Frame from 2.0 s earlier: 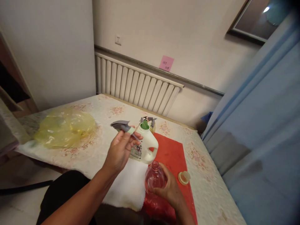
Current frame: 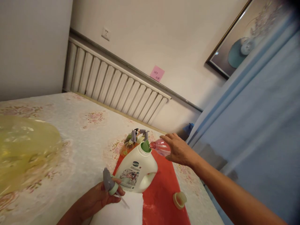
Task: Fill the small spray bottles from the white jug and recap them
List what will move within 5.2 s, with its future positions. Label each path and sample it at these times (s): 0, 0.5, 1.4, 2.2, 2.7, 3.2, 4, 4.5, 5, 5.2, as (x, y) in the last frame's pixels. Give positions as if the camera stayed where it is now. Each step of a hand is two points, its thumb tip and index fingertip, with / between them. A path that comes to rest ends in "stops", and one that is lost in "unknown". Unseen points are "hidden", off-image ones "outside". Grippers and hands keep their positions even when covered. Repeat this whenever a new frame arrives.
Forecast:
clear pink spray bottle: (162, 148) (162, 146) (163, 145) (162, 144) (161, 143) (159, 142) (157, 142) (159, 144) (170, 166) (168, 194)
grey trigger spray head with tube: (110, 182) (110, 182) (110, 182) (110, 183) (110, 183) (110, 182) (110, 182) (109, 184) (108, 173) (123, 167)
left hand: (111, 191)/(120, 182) (111, 190)/(120, 182) (111, 190)/(120, 182) (111, 190)/(120, 182) (110, 191)/(119, 182) (112, 191)/(119, 183) (112, 190)/(120, 182) (111, 192)/(119, 184) (116, 181)/(119, 172) (132, 172)/(133, 164)
right hand: (169, 155)/(160, 139) (171, 153)/(160, 138) (173, 150)/(161, 137) (172, 148)/(160, 136) (171, 145)/(158, 135) (169, 144)/(156, 134) (165, 144)/(154, 134) (167, 148)/(156, 137) (169, 176)/(168, 154) (168, 206)/(168, 176)

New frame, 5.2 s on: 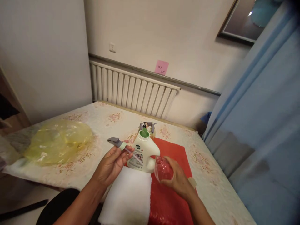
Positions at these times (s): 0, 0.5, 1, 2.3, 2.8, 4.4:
clear pink spray bottle: (164, 169) (167, 188) (166, 188) (168, 194) (172, 188) (159, 146)
grey trigger spray head with tube: (118, 143) (140, 148) (161, 170) (175, 172) (178, 166) (161, 136)
left hand: (123, 146)/(126, 143) (140, 149)/(143, 144) (159, 175)/(161, 166) (167, 179)/(165, 171) (164, 179)/(163, 165) (131, 182)/(130, 176)
right hand: (163, 178)/(164, 156) (161, 192)/(164, 170) (160, 195)/(162, 169) (159, 202)/(162, 172) (162, 196)/(166, 169) (155, 150)/(160, 142)

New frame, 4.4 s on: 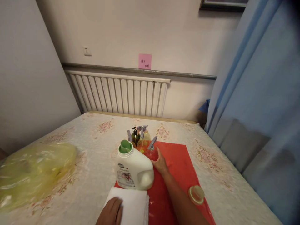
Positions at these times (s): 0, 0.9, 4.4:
left hand: (122, 209)/(122, 201) (137, 203)/(138, 208) (152, 208)/(149, 216)
right hand: (150, 159)/(155, 148) (175, 207)/(175, 218) (172, 195)/(176, 208)

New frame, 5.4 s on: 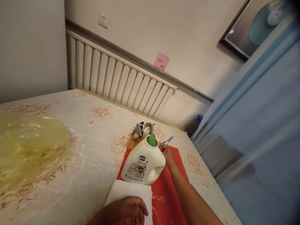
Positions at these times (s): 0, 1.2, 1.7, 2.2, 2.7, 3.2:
clear pink spray bottle: (163, 152) (144, 208) stops
grey trigger spray head with tube: (166, 143) (167, 193) (163, 197) (157, 200) (165, 196) (174, 197)
left hand: (141, 214)/(146, 216) outside/(147, 185) outside/(145, 186) outside/(147, 190) stops
right hand: (159, 149)/(161, 149) (151, 218)/(152, 196) (156, 202)/(153, 195) (152, 206)/(149, 196) (159, 205)/(157, 194) (167, 205)/(166, 195)

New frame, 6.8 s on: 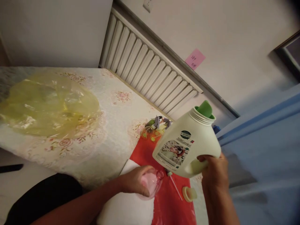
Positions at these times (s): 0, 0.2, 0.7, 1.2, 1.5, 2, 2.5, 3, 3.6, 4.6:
clear pink spray bottle: (151, 183) (150, 168) (149, 153) (148, 153) (147, 154) stops
white detergent jug with green spout: (187, 144) (197, 155) (197, 181) (191, 189) (191, 194) (188, 193) (186, 191) (185, 190) (186, 188) (187, 186)
left hand: (149, 197)/(157, 171) (151, 179)/(154, 157) (148, 162)/(148, 145) (148, 162)/(148, 145) (147, 163)/(148, 146) stops
right hand: (201, 156)/(204, 156) (214, 165)/(217, 165) (213, 182)/(214, 184) (205, 187)/(204, 186) (204, 189)/(205, 190) (199, 185)/(200, 187) (195, 181)/(196, 182) (194, 179)/(196, 181) (194, 176)/(196, 180) (196, 174)/(197, 177)

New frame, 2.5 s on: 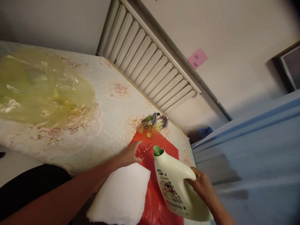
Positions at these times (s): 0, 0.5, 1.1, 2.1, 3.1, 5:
right hand: (188, 178)/(188, 179) (187, 176)/(188, 178) (187, 174)/(188, 177) (189, 171)/(189, 174) stops

